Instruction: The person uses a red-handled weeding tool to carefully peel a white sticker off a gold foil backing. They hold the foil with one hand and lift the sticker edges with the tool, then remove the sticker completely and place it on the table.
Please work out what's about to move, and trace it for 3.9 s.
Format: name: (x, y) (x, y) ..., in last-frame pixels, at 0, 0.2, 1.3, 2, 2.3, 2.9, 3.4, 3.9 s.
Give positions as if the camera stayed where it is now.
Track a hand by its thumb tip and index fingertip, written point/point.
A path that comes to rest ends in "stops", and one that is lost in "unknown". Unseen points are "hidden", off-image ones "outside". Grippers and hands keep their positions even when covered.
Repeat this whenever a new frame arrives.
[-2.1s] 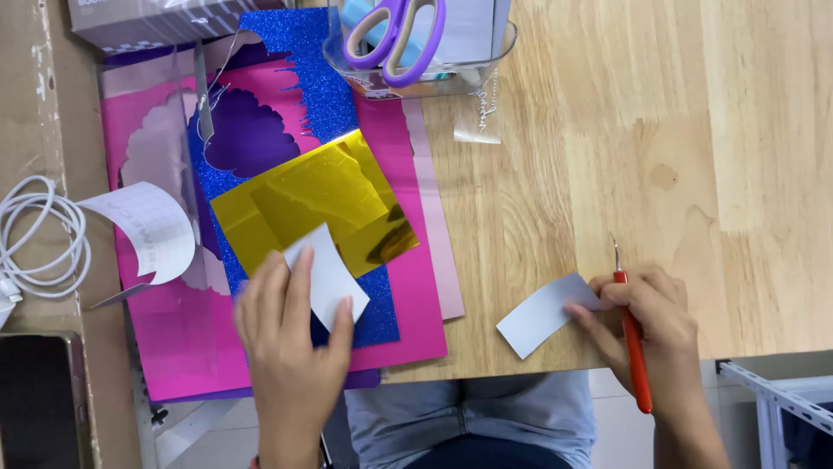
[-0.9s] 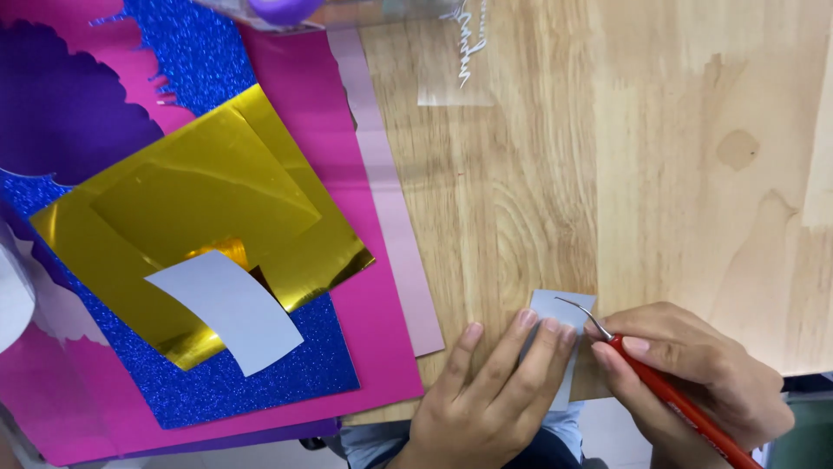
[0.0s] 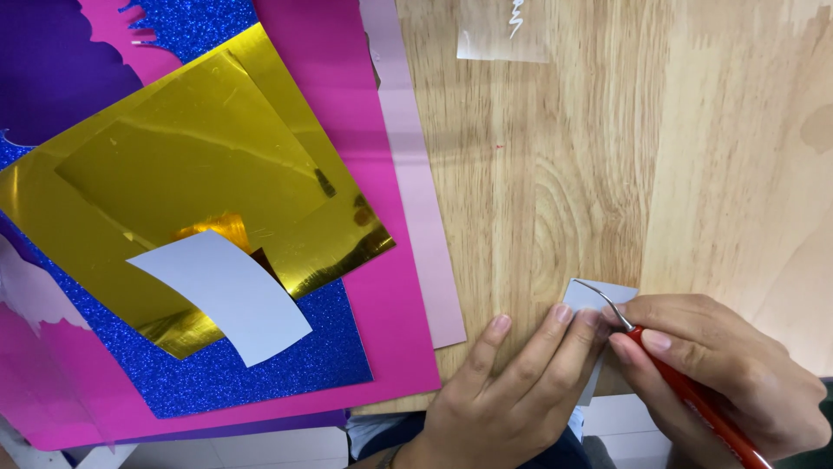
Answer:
red-handled weeding tool: (690, 395) (689, 398) (690, 391) (690, 396) (748, 391) (709, 214) (672, 197) (672, 197)
white strip with gold foil backing: (588, 335) (587, 337) (590, 336) (589, 338) (591, 340) outside outside outside
left hand: (586, 380)/(604, 322) (583, 380)/(603, 320) (586, 381)/(610, 325) (590, 376)/(607, 326) (590, 376)/(610, 330) outside outside outside
right hand: (623, 335)/(613, 331) (631, 341)/(619, 327) (635, 341)/(629, 322) (633, 339)/(626, 345) (714, 365)/(743, 340) (800, 157)/(715, 138) outside/(584, 441) outside

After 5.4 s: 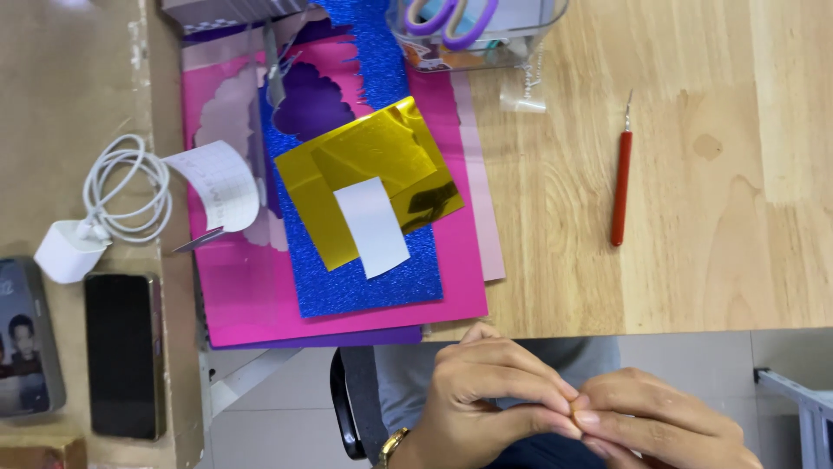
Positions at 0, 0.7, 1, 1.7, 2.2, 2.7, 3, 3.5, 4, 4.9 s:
white strip with gold foil backing: hidden hidden (562, 404) (587, 438) (587, 442) (591, 437) (586, 418) (556, 433) (560, 435) (591, 453)
left hand: (575, 421)/(565, 410) (569, 414)/(566, 405) (577, 428)/(578, 419) (588, 454)/(588, 438) (589, 450)/(583, 436) (583, 436)/(588, 432) (585, 428)/(589, 426) (601, 460)/(593, 446) (608, 464)/(595, 448) outside/(588, 463)
right hand: (581, 434)/(576, 422) (640, 396)/(618, 365) (649, 409)/(624, 388) (622, 424)/(611, 429) (612, 426)/(613, 443) (605, 423)/(595, 434) (611, 446)/(608, 423) (611, 461)/(608, 442) (620, 467)/(614, 445) outside/(610, 458)

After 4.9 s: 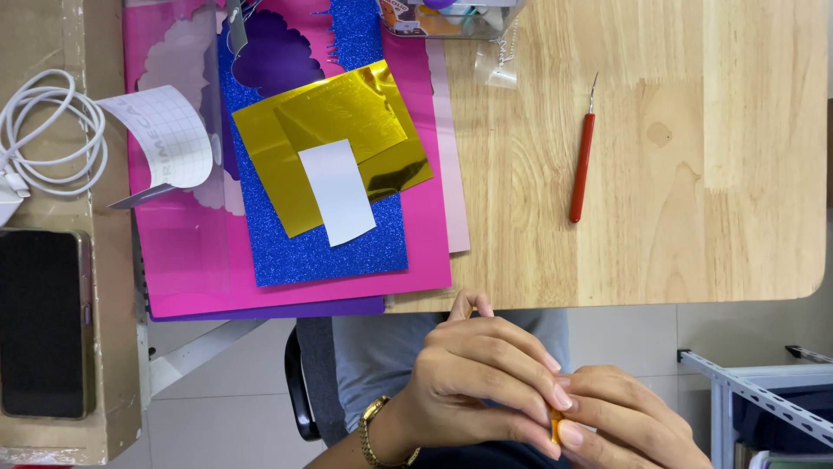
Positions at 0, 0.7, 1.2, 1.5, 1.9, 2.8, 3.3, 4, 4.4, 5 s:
white strip with gold foil backing: (549, 414) (551, 423) (551, 422) (551, 420) (550, 428) (534, 373) (544, 365) (524, 348) (497, 301) (504, 262)
left hand: (559, 441)/(548, 422) (558, 442)/(549, 424) (558, 435)/(551, 422) (557, 462)/(547, 421) (551, 449)/(546, 430) (554, 437)/(552, 421) (557, 415)/(551, 402) (551, 382)/(552, 386) (520, 320)/(521, 317) (557, 290)/(532, 285)
right hand: (563, 453)/(566, 419) (558, 444)/(560, 418) (557, 441)/(560, 417) (564, 443)/(566, 421) (562, 449)/(558, 424) (563, 439)/(568, 424) (565, 413)/(567, 412) (553, 394)/(559, 373) (540, 312)/(536, 322) (550, 295)/(541, 302)

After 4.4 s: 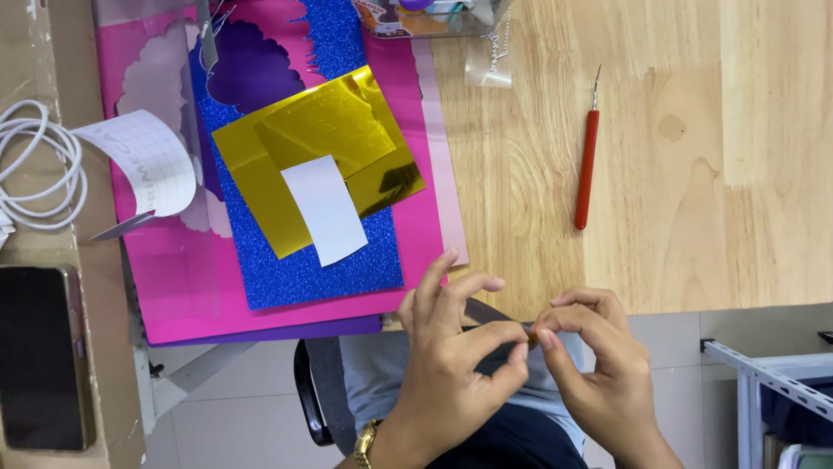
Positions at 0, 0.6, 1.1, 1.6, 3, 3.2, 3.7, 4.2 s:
red-handled weeding tool: (588, 158) (588, 158) (588, 158) (588, 158) (566, 301) stops
white strip with gold foil backing: (496, 319) (502, 276) (505, 248) (497, 238) (494, 224) stops
left hand: (521, 341)/(521, 338) (558, 310)/(532, 304) (528, 276)/(530, 282) (524, 259)/(524, 261) (517, 252)/(508, 262) (516, 252)/(513, 259) (511, 253)/(511, 256) (508, 252)/(505, 260)
right hand: (543, 330)/(539, 340) (554, 310)/(545, 317) (550, 290)/(550, 298) (547, 276)/(552, 286) (544, 304)/(562, 315) (550, 298)/(560, 315) (551, 299)/(556, 317) (551, 300)/(553, 315)

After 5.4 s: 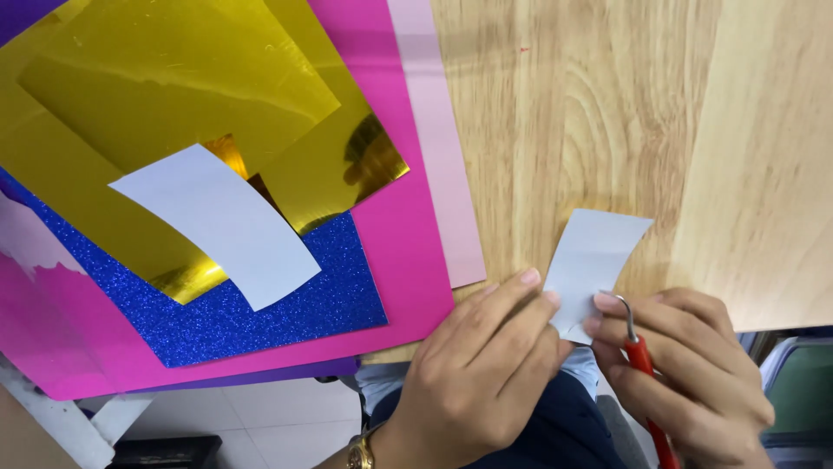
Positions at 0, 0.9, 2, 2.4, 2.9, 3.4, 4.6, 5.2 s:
red-handled weeding tool: (649, 391) (631, 420) (614, 401) (621, 403) (636, 418) (637, 415) (643, 414) (628, 408)
white strip with gold foil backing: (590, 271) (589, 276) (585, 280) (598, 270) (609, 268) (603, 269) (609, 266) (593, 265)
left hand: (572, 337)/(553, 329) (546, 327)/(556, 327) (546, 321)/(557, 324) (554, 313)/(563, 320) (563, 322)/(569, 319) (563, 320)/(565, 315) (566, 326)/(569, 320) (566, 324)/(571, 324)
right hand: (585, 348)/(609, 375) (594, 381)/(608, 393) (609, 404)/(590, 370) (611, 396)/(591, 372) (604, 409)/(622, 409) (593, 404)/(624, 402) (599, 408)/(626, 398) (606, 392)/(588, 382)

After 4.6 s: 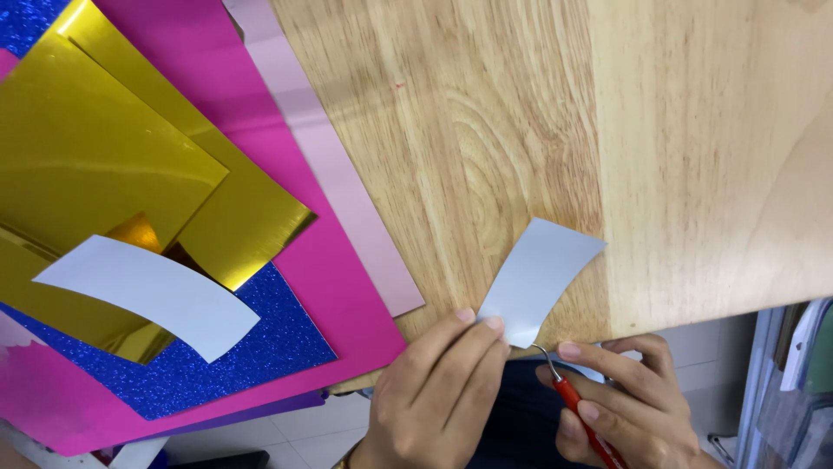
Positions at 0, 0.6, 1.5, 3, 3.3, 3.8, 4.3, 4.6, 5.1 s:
red-handled weeding tool: (590, 423) (593, 415) (589, 438) outside outside (653, 441) (658, 341) (659, 323) (653, 338)
white strip with gold foil backing: (536, 278) (522, 278) (538, 288) (502, 275) (475, 270) (498, 329) (484, 290) (485, 269) (484, 258)
left hand: (496, 345)/(504, 336) (499, 342)/(506, 340) (510, 341)/(514, 345) (501, 350)/(482, 375) (472, 351)/(485, 348) (550, 407)/(548, 414) (531, 318)/(537, 307) (525, 295)/(539, 282) (509, 298)/(532, 257)
right hand: (565, 413)/(583, 404) (574, 394)/(562, 384) (561, 413)/(573, 412) (576, 421)/(587, 423) outside/(642, 448) (570, 382)/(620, 410) (591, 285)/(615, 292) (591, 277)/(608, 286) (593, 283)/(606, 287)

